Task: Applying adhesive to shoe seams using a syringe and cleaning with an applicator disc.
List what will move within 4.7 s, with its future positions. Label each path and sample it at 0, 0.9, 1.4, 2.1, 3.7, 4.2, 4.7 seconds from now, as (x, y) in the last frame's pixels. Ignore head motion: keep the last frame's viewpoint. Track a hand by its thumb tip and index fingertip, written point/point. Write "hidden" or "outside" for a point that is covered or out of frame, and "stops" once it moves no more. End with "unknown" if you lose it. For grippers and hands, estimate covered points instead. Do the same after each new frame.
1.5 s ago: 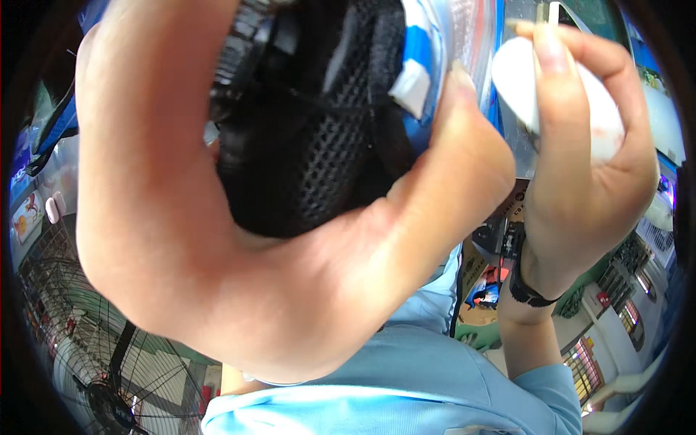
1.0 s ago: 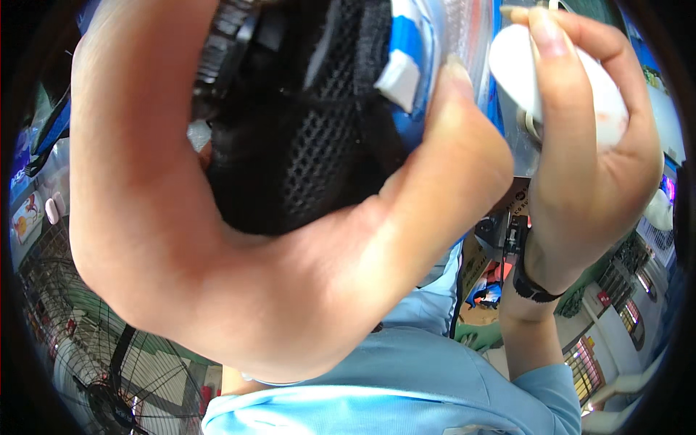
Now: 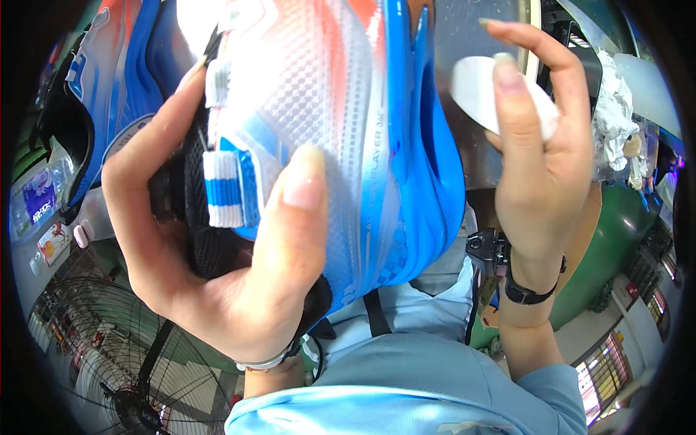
blue and orange sneaker with dial: (332, 141) (302, 129) (294, 119) (279, 150) (331, 132) (339, 131) (357, 126)
white applicator disc: (502, 98) (455, 77) stops
syringe with padded grip: hidden hidden hidden (645, 186) (544, 249) (535, 254) (530, 276)
left hand: (255, 154)/(175, 93) (250, 172)/(321, 112) (245, 142)/(135, 76) (232, 172)/(113, 109) (276, 190)/(233, 77) (283, 171)/(233, 68) (277, 161)/(238, 55)
right hand: (507, 66)/(497, 41) (622, 160)/(629, 153) (628, 159)/(630, 134) (658, 299)/(661, 179) (600, 373)/(592, 326) outside/(571, 391) (553, 433)/(574, 384)

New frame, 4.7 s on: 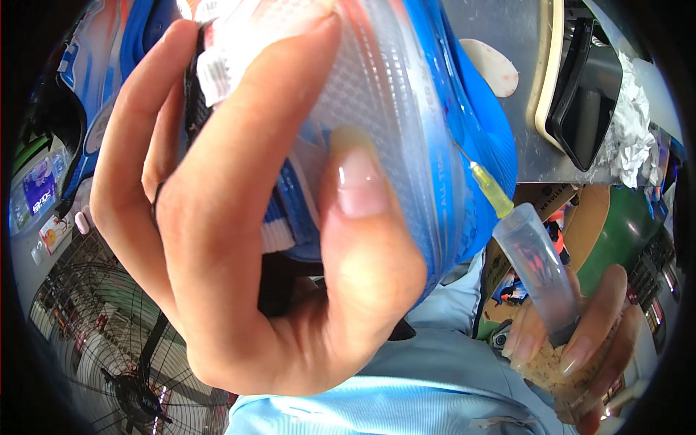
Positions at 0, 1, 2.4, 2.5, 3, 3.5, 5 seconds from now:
blue and orange sneaker with dial: (375, 114) (350, 116) (223, 89) (183, 71) (113, 44) (161, 14) hidden
syringe with padded grip: (544, 281) (527, 104) (523, 158) (523, 159) (500, 162) (499, 111) (621, 203)
left hand: (284, 156)/(238, 31) (290, 173)/(258, 67) (247, 181)/(221, 85) (194, 146)/(164, 31) unknown
right hand: outside/(576, 395) (422, 311)/(433, 44) (468, 206)/(476, 169) (467, 202)/(475, 166) (439, 254)/(438, 223) (440, 315)/(452, 237) (596, 312)/(614, 252)

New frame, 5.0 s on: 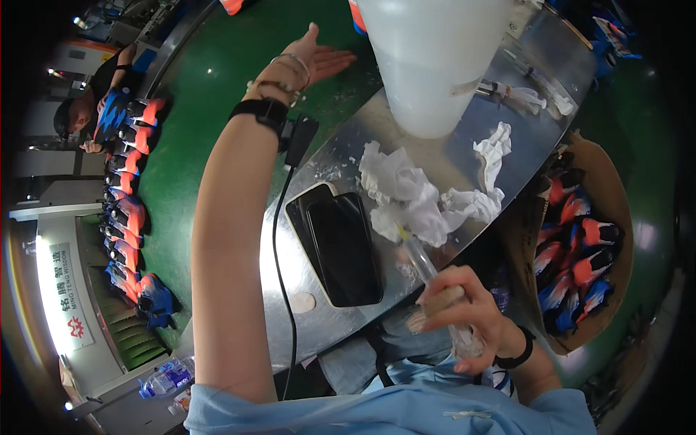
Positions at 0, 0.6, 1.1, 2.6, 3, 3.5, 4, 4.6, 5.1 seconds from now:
syringe with padded grip: (432, 281) (435, 300) (438, 284) (365, 361) (306, 382) (302, 369) (327, 374) (304, 363) (294, 372)
blue and orange sneaker on green last: (359, 16) (363, 14) (201, 252) (214, 394) (201, 398) (210, 385) (240, 365) (246, 350) (279, 363)
left hand: (316, 25)/(329, 44) (339, 4)/(340, 23) (197, 302)/(209, 289) (232, 423)/(183, 359) (196, 407)/(173, 344) (184, 376)/(165, 337) (173, 347)/(175, 323) (191, 340)/(202, 325) (243, 400)/(244, 389)
right hand: (449, 375)/(425, 331) (453, 406)/(426, 359) (489, 380)/(432, 314) outside outside (324, 420)/(342, 422) (351, 408)/(365, 417) (334, 399)/(343, 409) (313, 402)/(331, 414)

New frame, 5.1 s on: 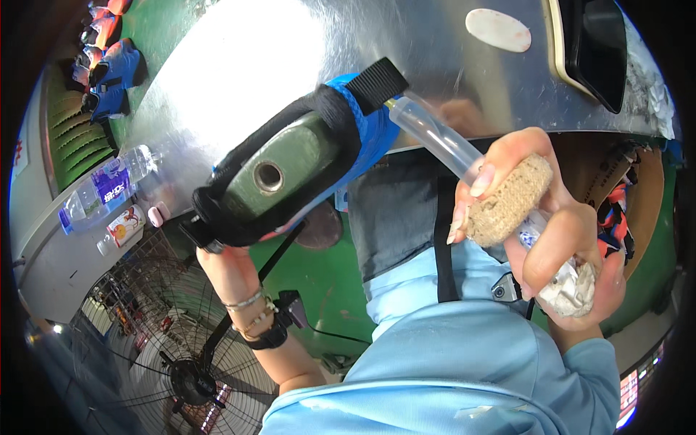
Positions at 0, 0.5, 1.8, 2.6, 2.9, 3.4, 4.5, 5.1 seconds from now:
syringe with padded grip: (462, 161) (461, 182) (525, 282) (594, 278) (597, 268) (600, 259) (662, 240) hidden
blue and orange sneaker on green last: (299, 163) (327, 174) (345, 180) (381, 150) (391, 133) (381, 115) (365, 102) (390, 204)
left hand: (206, 228)/(213, 205) (320, 281)/(307, 242) (423, 286)/(443, 214) (458, 224)/(482, 123) (471, 192)/(483, 97) (451, 131)/(482, 60) (436, 122)/(459, 79) (413, 258)/(408, 181)
right hand: (650, 259)/(531, 302) (639, 277)/(532, 313) (578, 434)/(552, 406) (554, 430)/(608, 343) (546, 432)/(609, 343) (527, 428)/(608, 346) (597, 410)/(598, 369) unknown

